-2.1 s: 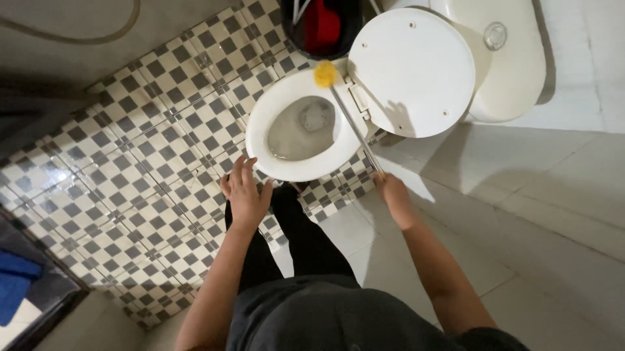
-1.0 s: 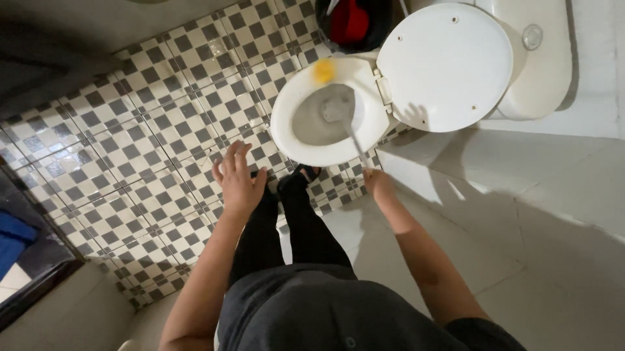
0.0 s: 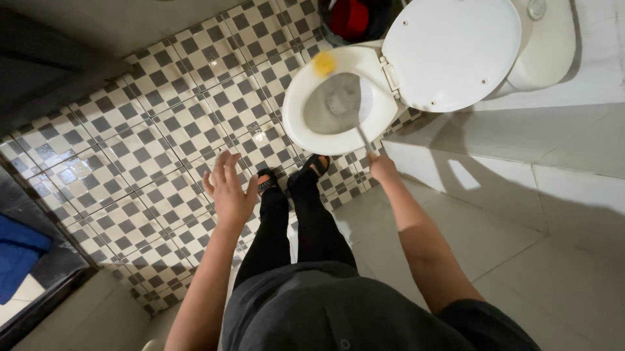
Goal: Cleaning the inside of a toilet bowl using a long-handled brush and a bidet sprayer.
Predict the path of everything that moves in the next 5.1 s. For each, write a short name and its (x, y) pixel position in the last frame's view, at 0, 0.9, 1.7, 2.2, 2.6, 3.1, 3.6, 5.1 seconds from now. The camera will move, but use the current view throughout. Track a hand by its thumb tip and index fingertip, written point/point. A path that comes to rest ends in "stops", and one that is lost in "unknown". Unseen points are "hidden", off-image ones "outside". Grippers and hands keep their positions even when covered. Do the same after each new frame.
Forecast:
toilet brush with yellow head and metal handle: (349, 110) (351, 74) (321, 100) (332, 112) (343, 117) (370, 114) (348, 116) (324, 149)
left hand: (257, 177)/(238, 156) (250, 180)/(231, 163) (239, 189)/(217, 174) (249, 173)/(229, 155) (235, 152)/(212, 131) (250, 141)/(232, 116) (247, 152)/(229, 129) (242, 166)/(222, 145)
right hand: (367, 154)/(373, 165) (372, 107)/(382, 119) (357, 132)/(369, 143) (364, 154)/(370, 171) (367, 163)/(372, 181) (376, 162)/(378, 178) (356, 163)/(356, 180) (345, 192)/(349, 211)

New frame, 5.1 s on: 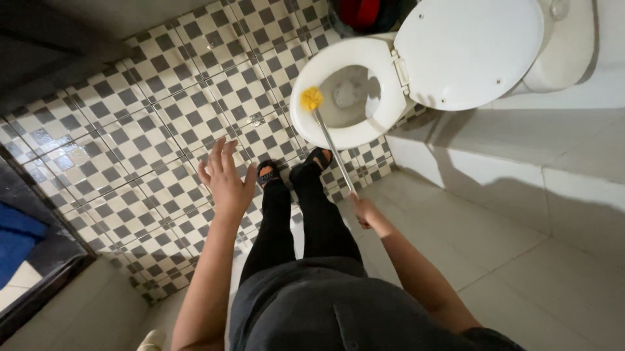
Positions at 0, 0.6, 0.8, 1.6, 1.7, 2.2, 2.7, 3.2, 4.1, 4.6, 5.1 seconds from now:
toilet brush with yellow head and metal handle: (331, 144) (351, 145) (369, 114) (326, 139) (333, 128) (340, 118) (336, 127) (334, 133) (339, 135) (345, 128) (371, 122)
left hand: (254, 163)/(234, 141) (255, 161)/(236, 136) (262, 162)/(243, 137) (281, 166)/(269, 141) (282, 167)/(270, 141) (286, 163)/(274, 141) (297, 159)/(287, 137) (295, 159)/(283, 137) (313, 153)/(302, 132) (305, 163)/(293, 142) (300, 165)/(287, 143)
right hand: (351, 189)/(354, 208) (367, 190)/(360, 198) (376, 156)/(368, 161) (336, 177)/(333, 178) (341, 168)/(336, 169) (346, 163)/(342, 168) (345, 157)/(341, 166) (349, 158)/(346, 164) (353, 164)/(355, 164) (365, 153)/(369, 156) (383, 138)/(383, 138)

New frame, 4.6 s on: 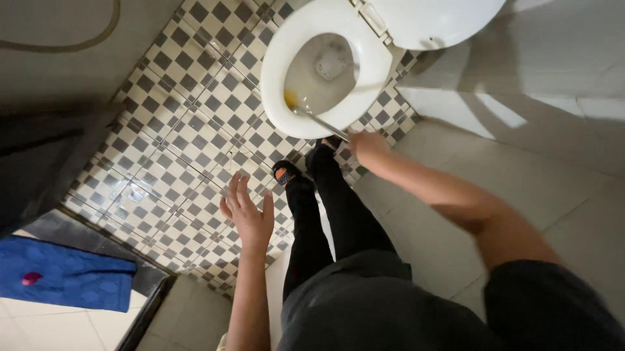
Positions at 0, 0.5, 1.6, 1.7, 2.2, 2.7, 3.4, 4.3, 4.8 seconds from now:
toilet brush with yellow head and metal handle: (320, 121) (346, 103) (342, 83) (341, 76) (343, 77) (347, 76) (347, 118) (322, 129) (315, 126)
left hand: (268, 191)/(246, 176) (264, 194)/(241, 179) (273, 169)/(253, 151) (274, 170)/(253, 152) (274, 171)/(254, 154) (276, 164)/(253, 146) (291, 158)/(269, 139) (303, 138)/(286, 115) (289, 135)/(272, 110)
right hand: (351, 141)/(357, 141) (366, 117)/(367, 116) (344, 102)/(337, 106) (342, 98)/(337, 103) (348, 101)/(344, 106) (352, 96)/(354, 101) (373, 147)/(381, 148) (346, 148)/(353, 152) (340, 153)/(346, 147)

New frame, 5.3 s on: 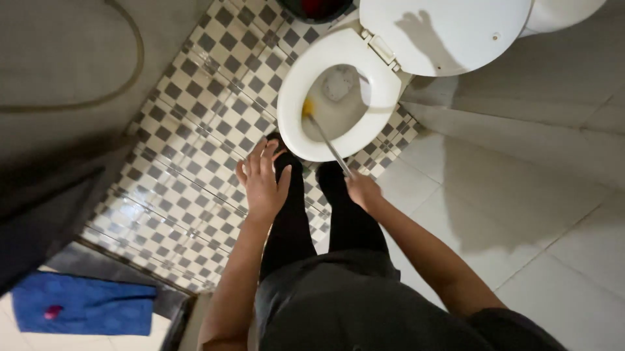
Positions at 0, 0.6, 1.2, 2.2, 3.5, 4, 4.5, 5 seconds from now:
toilet brush with yellow head and metal handle: (328, 143) (340, 138) (367, 121) (336, 113) (349, 131) (375, 122) (364, 119) (365, 122)
left hand: (291, 167)/(274, 143) (275, 158)/(262, 129) (262, 153)/(247, 125) (295, 157)/(274, 136) (305, 160)/(284, 141) (313, 156)/(295, 135) (313, 151)/(298, 127) (298, 151)/(283, 125)
right hand: (349, 174)/(351, 169) (348, 179)/(350, 179) (370, 140)/(362, 143) (350, 150)/(354, 154) (356, 156)/(353, 163) (380, 143)/(374, 148) (362, 142)/(355, 147) (362, 145)/(357, 149)

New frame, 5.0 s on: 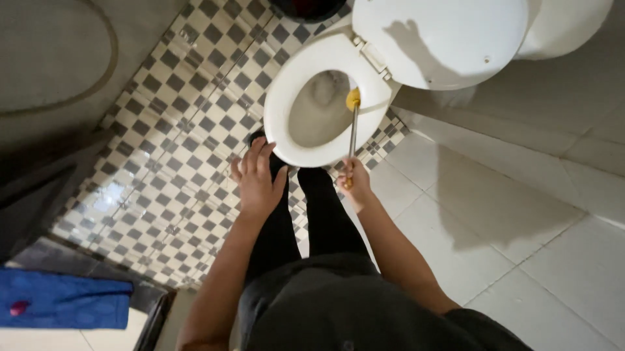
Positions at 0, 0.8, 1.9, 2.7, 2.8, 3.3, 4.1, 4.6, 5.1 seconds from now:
toilet brush with yellow head and metal handle: (353, 135) (346, 117) (316, 128) (356, 145) (372, 120) (354, 130) (348, 138) (350, 137) (341, 123)
left hand: (284, 170)/(270, 145) (262, 175)/(248, 150) (259, 176)/(242, 151) (288, 186)/(271, 163) (291, 189)/(274, 168) (294, 207)/(273, 190) (293, 202)/(271, 189) (293, 198)/(272, 186) (300, 196)/(280, 181)
right hand: (349, 157)/(344, 161) (348, 135)/(347, 140) (331, 165)/(336, 170) (396, 148)/(401, 149) (401, 129)/(404, 130) (384, 142)/(382, 139) (374, 161)/(376, 160) (372, 166)/(377, 164) (359, 153)/(365, 150)

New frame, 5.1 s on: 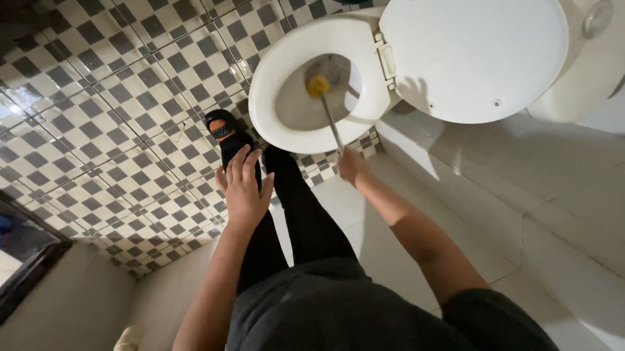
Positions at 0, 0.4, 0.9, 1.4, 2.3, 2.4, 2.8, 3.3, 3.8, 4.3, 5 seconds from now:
toilet brush with yellow head and metal handle: (331, 120) (331, 104) (341, 109) (342, 115) (344, 107) (343, 105) (344, 108) (341, 113) (310, 128) (301, 127) (316, 124)
left hand: (271, 178)/(257, 154) (280, 181)/(271, 155) (284, 182)/(274, 156) (272, 185)/(259, 159) (252, 184)/(237, 158) (250, 185)/(236, 158) (241, 179)/(227, 153) (250, 178)/(235, 151) (246, 185)/(227, 159) (245, 188)/(225, 164) (253, 193)/(236, 168)
right hand: (338, 158)/(344, 156) (340, 130)/(337, 128) (342, 143)/(339, 144) (341, 148)/(342, 151) (352, 143)/(352, 148) (349, 137)/(349, 142) (353, 141)/(353, 145) (337, 144)/(336, 148) (308, 150)/(305, 153) (304, 150)/(305, 162) (320, 152)/(321, 166)

